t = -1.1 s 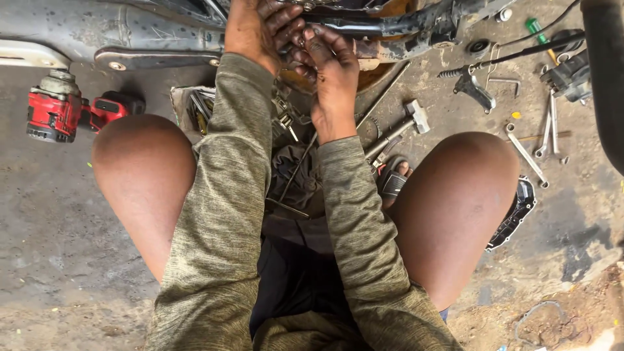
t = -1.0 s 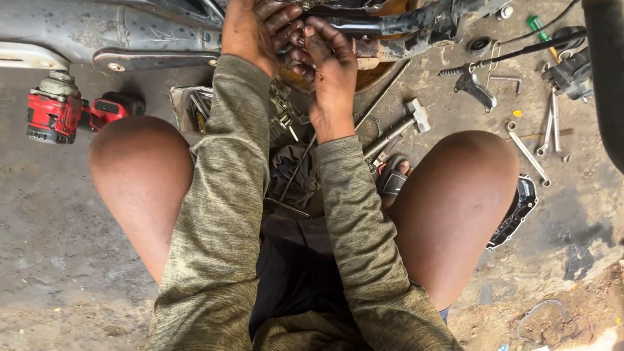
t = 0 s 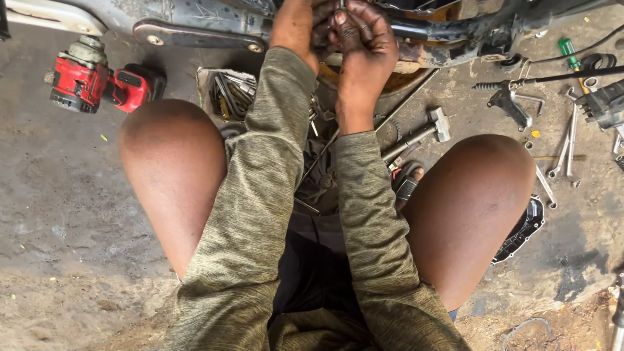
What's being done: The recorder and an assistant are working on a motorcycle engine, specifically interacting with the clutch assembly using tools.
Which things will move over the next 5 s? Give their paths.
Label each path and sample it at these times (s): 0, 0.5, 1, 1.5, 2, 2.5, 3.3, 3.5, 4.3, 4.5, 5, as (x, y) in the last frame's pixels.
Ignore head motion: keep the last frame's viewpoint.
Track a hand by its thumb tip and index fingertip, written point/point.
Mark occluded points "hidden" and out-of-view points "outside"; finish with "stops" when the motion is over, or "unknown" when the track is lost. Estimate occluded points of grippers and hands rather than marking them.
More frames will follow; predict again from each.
small metal clutch bolt: (341, 6) (342, 9) outside outside outside outside outside outside outside outside (339, 0)
left hand: outside outside/(323, 7) outside/(304, 3) outside outside outside outside outside outside outside outside
right hand: (342, 16)/(349, 5) (344, 16)/(341, 11) (337, 9)/(327, 10) (344, 10)/(348, 1) outside outside outside outside outside outside (351, 12)/outside

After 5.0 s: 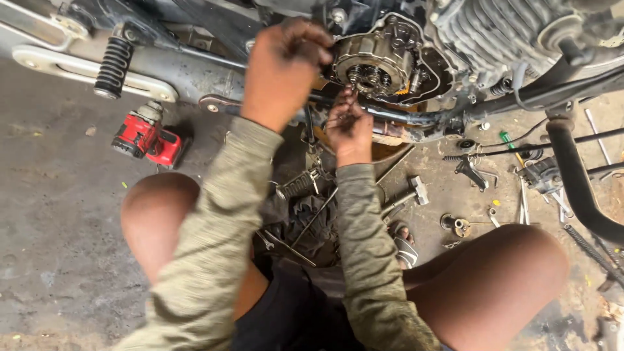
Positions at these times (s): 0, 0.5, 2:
small metal clutch bolt: (353, 90) (382, 89) hidden
long T-handle socket wrench: (331, 197) (342, 180) (379, 161)
left hand: (306, 50)/(327, 45) (271, 54)/(289, 49) (304, 230)/(304, 186)
right hand: (351, 97)/(349, 87) (341, 161)/(332, 164) (426, 119)/(413, 154)

